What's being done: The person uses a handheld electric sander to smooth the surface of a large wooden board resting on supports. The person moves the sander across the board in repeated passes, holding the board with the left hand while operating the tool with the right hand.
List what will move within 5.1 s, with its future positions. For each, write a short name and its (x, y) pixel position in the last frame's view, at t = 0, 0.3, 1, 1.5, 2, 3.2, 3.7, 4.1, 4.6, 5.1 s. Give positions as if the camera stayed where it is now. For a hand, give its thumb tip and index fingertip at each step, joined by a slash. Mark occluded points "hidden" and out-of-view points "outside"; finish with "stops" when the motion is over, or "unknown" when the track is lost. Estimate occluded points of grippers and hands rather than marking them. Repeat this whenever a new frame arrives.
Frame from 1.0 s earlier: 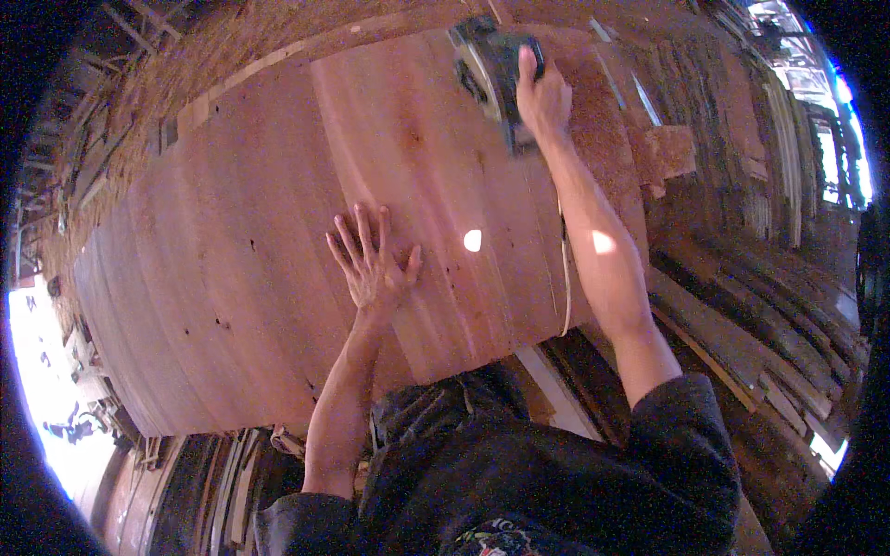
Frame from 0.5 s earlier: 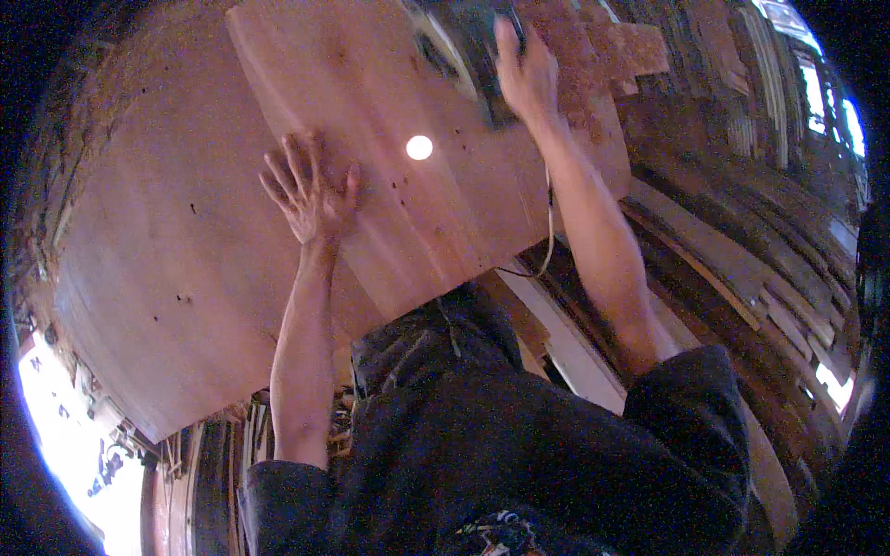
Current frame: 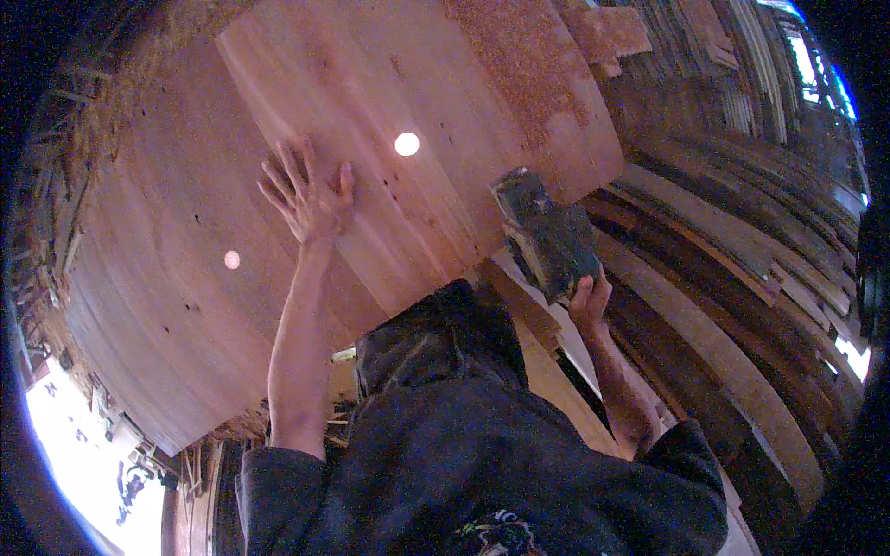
dark green handheld electric sander: (548, 239) (512, 159) outside (521, 113) (557, 166) (581, 225) (533, 110) outside (502, 59) (582, 231)
right hand: (581, 276)/(583, 259) (552, 176)/(553, 171) outside (563, 126)/(568, 119) (599, 188)/(595, 180) (605, 253)/(608, 239) (580, 119)/(580, 123) outside (539, 56)/(546, 49) (607, 272)/(613, 261)

